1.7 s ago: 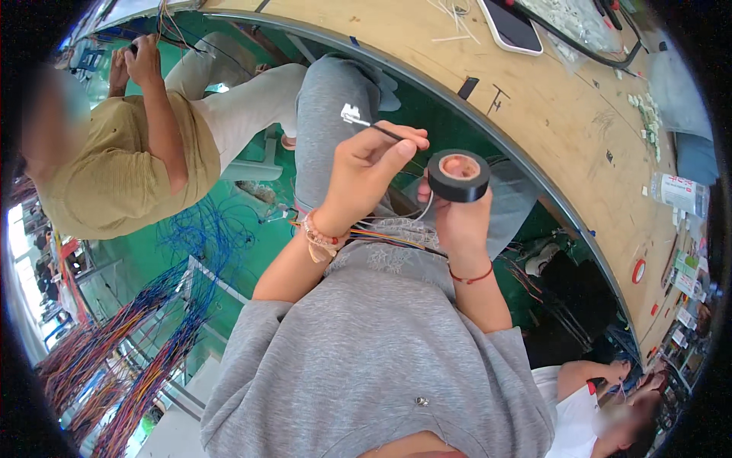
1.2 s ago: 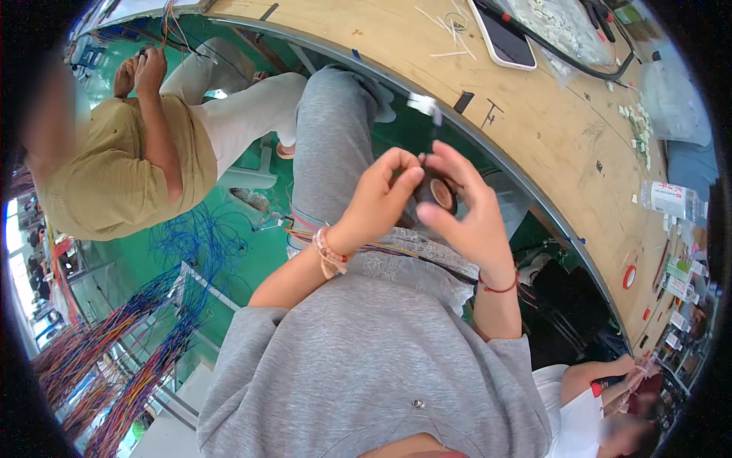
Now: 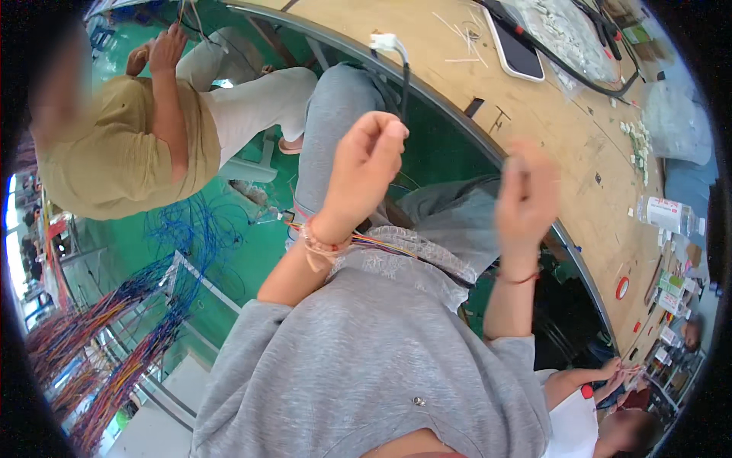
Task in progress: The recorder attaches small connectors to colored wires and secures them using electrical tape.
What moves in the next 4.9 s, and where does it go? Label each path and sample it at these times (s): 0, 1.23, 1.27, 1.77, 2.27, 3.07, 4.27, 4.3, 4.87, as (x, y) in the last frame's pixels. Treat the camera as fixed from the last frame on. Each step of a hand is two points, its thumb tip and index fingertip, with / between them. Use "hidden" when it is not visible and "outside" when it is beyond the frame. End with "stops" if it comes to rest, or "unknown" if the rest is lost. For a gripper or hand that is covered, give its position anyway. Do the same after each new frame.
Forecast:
black electrical tape roll: (515, 181) (559, 154) stops
multicolored wire harness: (377, 243) (302, 226) (299, 224) (327, 228) (382, 219) (398, 207) (352, 230) (353, 231) (362, 232)
small white connector: hidden hidden hidden hidden hidden (509, 17) (368, 151) (369, 153) (366, 134)
left hand: (400, 125)/(404, 135) (281, 205)/(293, 197) (276, 197)/(289, 189) (328, 129)/(341, 144) (493, 37)/(498, 32) (510, 22)/(509, 8) (368, 166)/(372, 144) (369, 167)/(372, 144) (366, 145)/(369, 127)
right hand: (515, 160)/(516, 149) (296, 201)/(288, 192) (296, 203)/(287, 195) (374, 112)/(371, 84) (465, 150)/(443, 135) (472, 140)/(465, 136) (397, 160)/(393, 170) (395, 161)/(391, 172) (414, 145)/(407, 140)

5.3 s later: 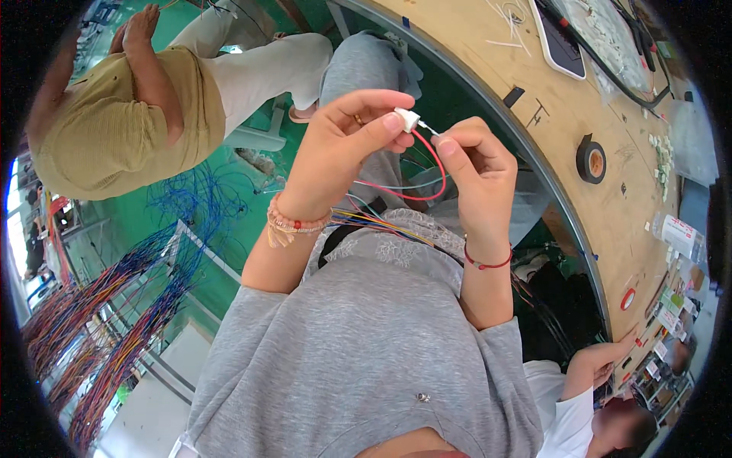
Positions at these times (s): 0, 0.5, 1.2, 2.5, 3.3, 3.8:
black electrical tape roll: (591, 161) (591, 161) (591, 161) (440, 211) (435, 204) (440, 204)
multicolored wire harness: (375, 222) (373, 218) (417, 230) (402, 222) stops
small white connector: (406, 119) (413, 136) hidden hidden (429, 163) (432, 168)
left hand: (394, 118)/(407, 101) (410, 145)/(415, 125) (426, 164)/(436, 171) (430, 146)/(452, 134) (437, 169)/(438, 156) (439, 173)/(438, 165)
right hand: (441, 143)/(439, 143) (434, 150)/(436, 142) (573, 159)/(616, 162) (452, 180)/(442, 175) (458, 176)/(451, 159) (463, 175)/(452, 161)

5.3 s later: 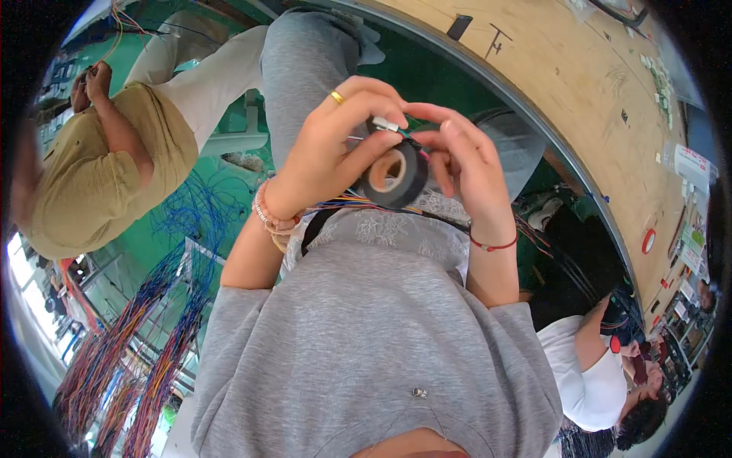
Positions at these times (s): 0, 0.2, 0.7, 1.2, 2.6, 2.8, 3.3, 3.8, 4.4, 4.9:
black electrical tape roll: (393, 173) (407, 167) (445, 187) (409, 151) (404, 154) (415, 169) (422, 159) (419, 160) (397, 149) (394, 150)
multicolored wire harness: (360, 202) (365, 203) (381, 206) (375, 203) (375, 205) (380, 204) (370, 204) (378, 205) (381, 201) (377, 199)
small white connector: (385, 124) (384, 122) (401, 118) (390, 108) (371, 86) (378, 107) (374, 128) (363, 103) (354, 91) (329, 95)
left hand: (397, 135)/(400, 120) (397, 135)/(393, 118) (416, 136)/(413, 119) (398, 117)/(405, 101) (403, 97)/(407, 99) (422, 123)/(425, 127) (436, 143)/(447, 142) (422, 120)/(428, 124) (396, 105)/(401, 106) (394, 104)/(408, 117)
right hand: (446, 125)/(419, 105) (432, 159)/(427, 110) (431, 166)/(444, 140) (426, 148)/(395, 166) (432, 169)/(438, 140) (431, 154)/(432, 134) (411, 165)/(397, 181) (440, 151)/(437, 135) (436, 142)/(431, 126) (428, 139)/(420, 118)

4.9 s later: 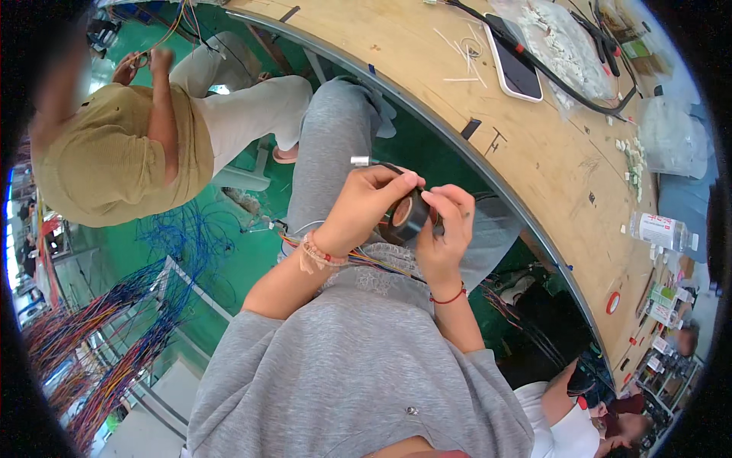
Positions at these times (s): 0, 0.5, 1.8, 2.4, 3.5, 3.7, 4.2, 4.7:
black electrical tape roll: (405, 216) (402, 215) (400, 212) (426, 225) (580, 165) (569, 171) stops
multicolored wire harness: (372, 259) (369, 259) (367, 262) (374, 262) (329, 248) (338, 245) (317, 239) (356, 176)
small white connector: (360, 161) (368, 150) (351, 157) (468, 167) (201, 149) hidden hidden hidden
left hand: (410, 180)/(418, 192) (415, 179)/(418, 188) (403, 168)/(408, 172) (415, 198)/(421, 197) (248, 153)/(258, 156) (255, 207)/(243, 227) (290, 179)/(303, 205) (217, 130)/(234, 119)
right hand: (429, 212)/(428, 195) (414, 211)/(400, 221) (420, 208)/(424, 193) (414, 237)/(432, 187) (566, 152)/(581, 135) (512, 184)/(519, 168) (334, 263)/(323, 242) (422, 217)/(420, 197)

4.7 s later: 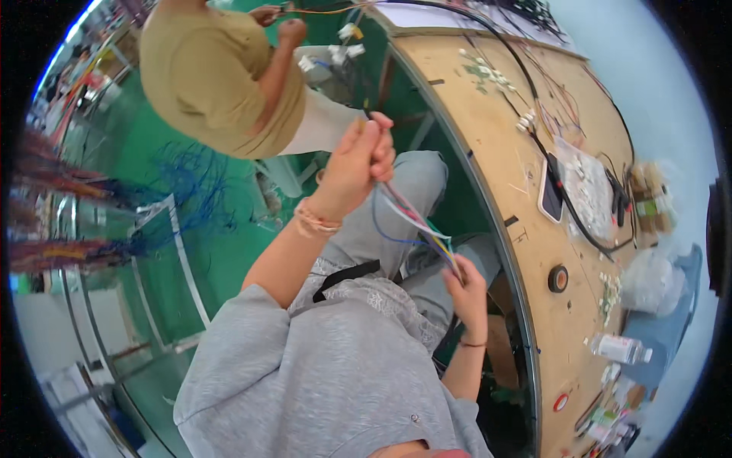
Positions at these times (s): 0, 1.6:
multicolored wire harness: (414, 220) (369, 208)
left hand: (373, 122)/(387, 125) (349, 183)/(367, 198)
right hand: (444, 273)/(448, 259) (392, 241)/(391, 233)

